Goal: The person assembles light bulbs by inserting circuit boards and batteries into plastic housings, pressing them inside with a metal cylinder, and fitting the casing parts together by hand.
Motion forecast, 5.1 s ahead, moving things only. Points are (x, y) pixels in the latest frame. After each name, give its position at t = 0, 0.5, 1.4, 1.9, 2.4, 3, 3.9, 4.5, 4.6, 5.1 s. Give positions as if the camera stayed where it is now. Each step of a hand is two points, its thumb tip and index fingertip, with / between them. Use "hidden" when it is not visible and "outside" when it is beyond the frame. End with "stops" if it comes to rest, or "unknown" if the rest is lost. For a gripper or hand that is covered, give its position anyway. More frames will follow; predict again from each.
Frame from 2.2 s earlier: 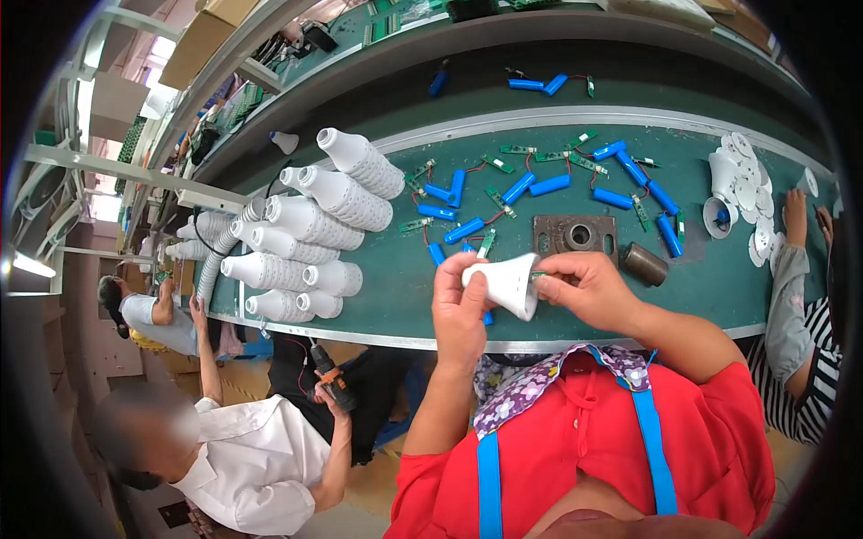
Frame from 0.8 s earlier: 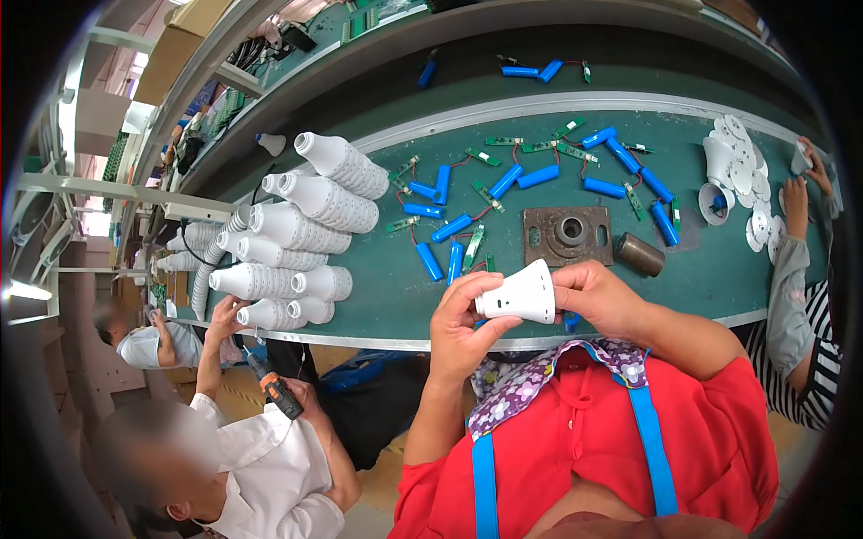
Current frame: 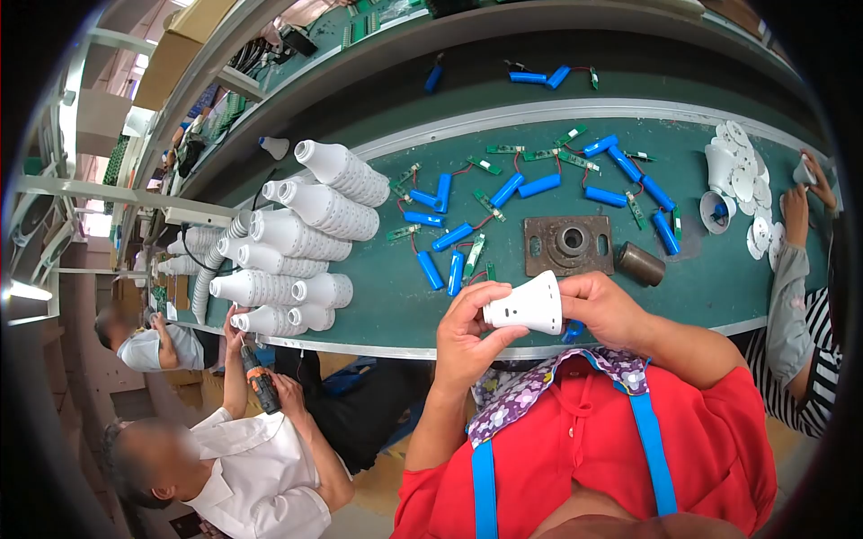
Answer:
white plastic bulb housing: (527, 305) (526, 297) (498, 284) (502, 295) (513, 296) (492, 328) (564, 224) (570, 226) (572, 223) (578, 229)
blue battery with circuit board: (572, 330) (565, 321) (551, 303) (540, 245) (550, 288) (517, 320) (584, 231) stops
left hand: (525, 335)/(506, 292) (514, 324)/(499, 294) (480, 311)/(480, 296) (483, 325)/(484, 315) (498, 321)/(497, 310) (471, 309)/(480, 312) (549, 236)/(556, 228) (561, 232)/(574, 217) (574, 225)/(578, 211) (577, 226)/(572, 209)
right hand: (548, 297)/(538, 320) (541, 304)/(524, 299) (538, 311)/(541, 284) (556, 243)/(538, 267) (563, 310)/(553, 284) (547, 340)/(537, 317) (606, 248)/(605, 235) (598, 255)/(598, 242) (598, 252)/(597, 237) (644, 204)/(639, 179)

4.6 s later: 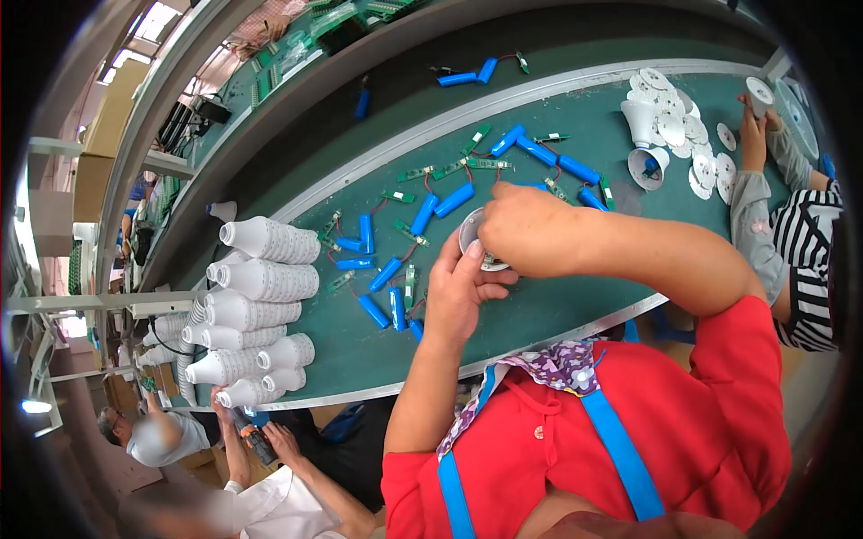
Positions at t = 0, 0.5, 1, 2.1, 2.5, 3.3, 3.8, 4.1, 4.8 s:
metal cylinder: (576, 248) (576, 248) (576, 248) (573, 244) (545, 227) (503, 230) (504, 227) (512, 221) (580, 254)
left hand: (477, 242)/(484, 223) (485, 239)/(482, 221) (485, 239)/(485, 221) (481, 238)/(488, 224) (480, 237)/(487, 224) (474, 246)/(474, 217) (504, 264)/(473, 220) stops
right hand: (515, 257)/(510, 243) (550, 195)/(540, 170) (558, 212)/(548, 192) (579, 268)/(567, 224) (548, 252)/(530, 192) (518, 255)/(479, 216) (508, 249)/(467, 215) (512, 250)/(476, 222) (587, 268)/(578, 238)

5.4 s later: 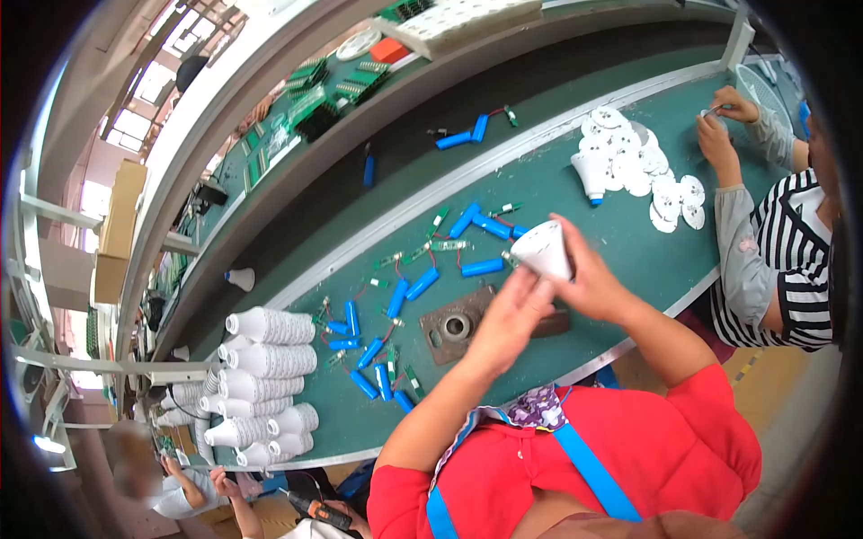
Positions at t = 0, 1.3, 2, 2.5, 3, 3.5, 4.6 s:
white plastic bulb housing: (543, 251) hidden hidden (604, 213) stops
blue battery with circuit board: (480, 128) (486, 134) (509, 131) (502, 237) (488, 269) (498, 244) (538, 241)
blue battery with circuit board: (453, 140) (443, 155) (419, 176) (366, 376) (337, 387) (348, 388) (349, 391)
blue battery with circuit board: (369, 170) (369, 170) (369, 170) (369, 170) (369, 170) (369, 170) (346, 322)
left hand: (544, 286)/(540, 264) (435, 160)/(434, 146) (410, 192)/(403, 183) (333, 378)/(336, 374) (334, 409)/(324, 404) (342, 383)/(328, 375) (350, 340)/(343, 325)
right hand: (544, 280)/(555, 216) (494, 121)/(485, 117) (510, 131)/(498, 140) (496, 240)/(485, 251) (480, 281)/(471, 288) (494, 247)/(485, 251) (540, 244)/(523, 249)

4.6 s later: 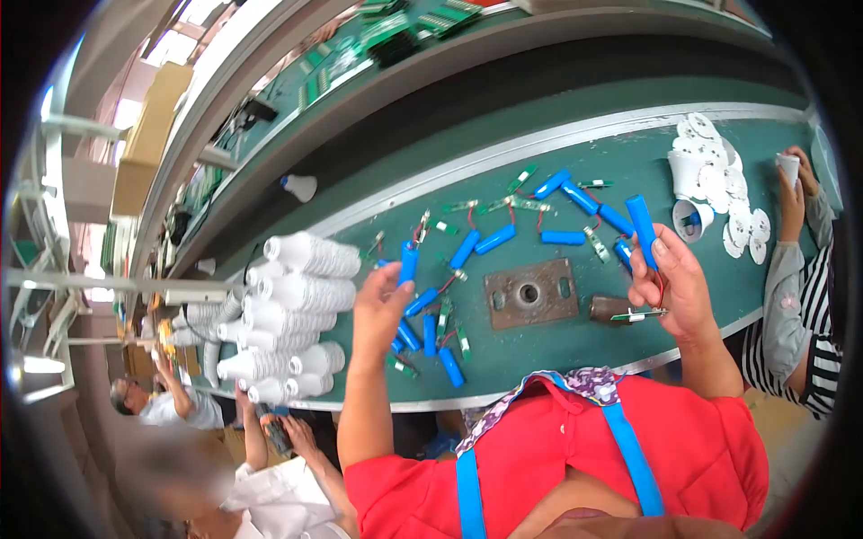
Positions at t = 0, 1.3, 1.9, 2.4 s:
blue battery with circuit board: (643, 232) (534, 296) (536, 340) (505, 384)
blue battery with circuit board: (407, 265) (443, 363) stops
left hand: (411, 287)/(405, 269) (517, 373)/(508, 349) (467, 382)/(484, 385) (464, 386)/(483, 387)
right hand: (659, 239)/(636, 238) (546, 306)/(532, 300) (541, 350)/(540, 332) (512, 374)/(511, 367)

